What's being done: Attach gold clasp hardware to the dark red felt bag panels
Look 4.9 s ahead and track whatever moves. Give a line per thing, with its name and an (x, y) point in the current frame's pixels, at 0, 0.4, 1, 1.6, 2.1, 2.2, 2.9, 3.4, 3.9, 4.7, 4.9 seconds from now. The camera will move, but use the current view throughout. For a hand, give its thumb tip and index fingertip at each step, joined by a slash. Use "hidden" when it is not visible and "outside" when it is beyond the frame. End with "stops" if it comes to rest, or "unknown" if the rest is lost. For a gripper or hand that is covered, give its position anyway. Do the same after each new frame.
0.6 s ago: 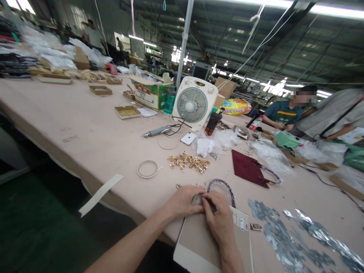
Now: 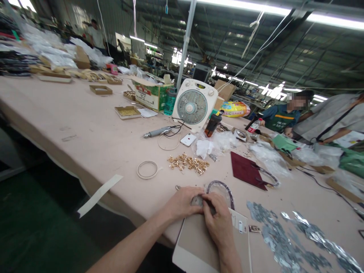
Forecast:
beige-backed bag panel with handle: (210, 243) (211, 243) (217, 234) (219, 239) (220, 243) (218, 245) (214, 243) stops
square silver backing plate: hidden hidden hidden hidden hidden (279, 231) (226, 213) (228, 213) (228, 211) (226, 212) (224, 211)
left hand: (205, 212)/(209, 196) (203, 212)/(209, 196) (205, 193)/(207, 191) (204, 192)/(205, 191) (207, 206)/(209, 195) (207, 212)/(210, 197) (211, 209)/(216, 204) (224, 213)/(221, 207) (226, 208)/(220, 210) (224, 204)/(225, 208) (222, 204)/(225, 207)
right hand: (206, 203)/(203, 199) (206, 203)/(203, 199) (255, 217)/(249, 210) (288, 238)/(287, 236) (286, 237)/(286, 239) (282, 234)/(281, 232) (234, 214)/(230, 212) (237, 214)/(232, 213) (237, 214)/(233, 213) (233, 213)/(229, 215) (231, 213)/(227, 213)

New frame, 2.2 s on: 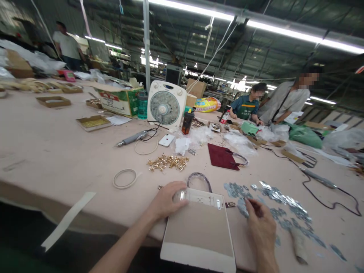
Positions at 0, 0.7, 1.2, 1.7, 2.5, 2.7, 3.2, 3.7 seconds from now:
square silver backing plate: (246, 199) (202, 198) stops
left hand: (186, 202)/(188, 189) (189, 199)/(193, 193) (201, 199)/(198, 195) (202, 194)/(198, 197) (200, 191)/(202, 194) (198, 192)/(202, 193) (198, 198)/(202, 192) (197, 193)/(201, 191)
right hand: (247, 201)/(248, 200) (208, 197)/(206, 197) (211, 197)/(208, 197) (211, 196)/(208, 197) (208, 197)/(206, 199) (207, 197)/(204, 198) (205, 196)/(203, 197) (218, 197)/(216, 193)

